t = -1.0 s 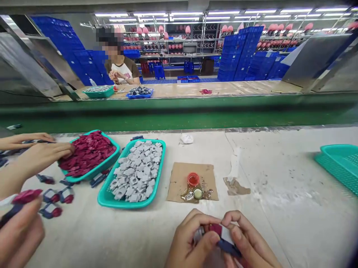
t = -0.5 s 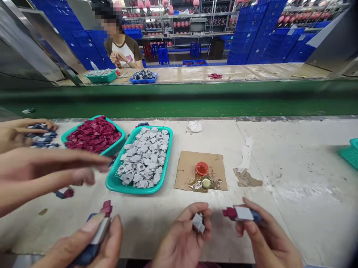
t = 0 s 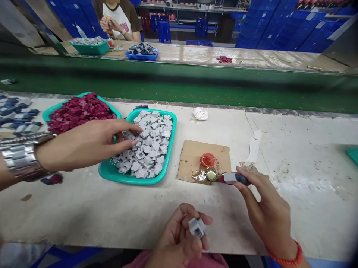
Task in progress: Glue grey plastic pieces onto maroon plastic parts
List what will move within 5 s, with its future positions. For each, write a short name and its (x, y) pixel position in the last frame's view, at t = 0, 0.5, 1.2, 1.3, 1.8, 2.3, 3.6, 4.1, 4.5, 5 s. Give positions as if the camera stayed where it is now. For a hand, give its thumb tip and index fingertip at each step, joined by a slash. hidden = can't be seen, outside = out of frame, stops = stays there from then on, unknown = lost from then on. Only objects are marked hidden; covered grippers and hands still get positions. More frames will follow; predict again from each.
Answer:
maroon-tipped grey and navy plastic part: (233, 179) (217, 174) (224, 174) (225, 175) (231, 180) (222, 226) (232, 181) (207, 218) (204, 217) (209, 224)
small grey plastic socket piece: (196, 227) (191, 230) (190, 219) (190, 219) (189, 211) (195, 215) (190, 208) (190, 208) (189, 209) (193, 228)
left hand: (134, 140)/(141, 135) (127, 145)/(134, 126) (189, 220)/(188, 222) (187, 219)/(182, 223) (195, 219)/(190, 207) (198, 222)/(197, 210) (192, 212)/(191, 204) (190, 214)/(192, 204) (190, 213)/(192, 204) (194, 233)/(198, 218)
right hand: (238, 184)/(236, 170) (222, 180)/(215, 169) (228, 181)/(229, 169) (229, 181)/(230, 169) (234, 186)/(236, 176) (229, 234)/(225, 223) (238, 191)/(235, 175) (218, 230)/(210, 217) (213, 228)/(206, 213) (216, 234)/(209, 217)

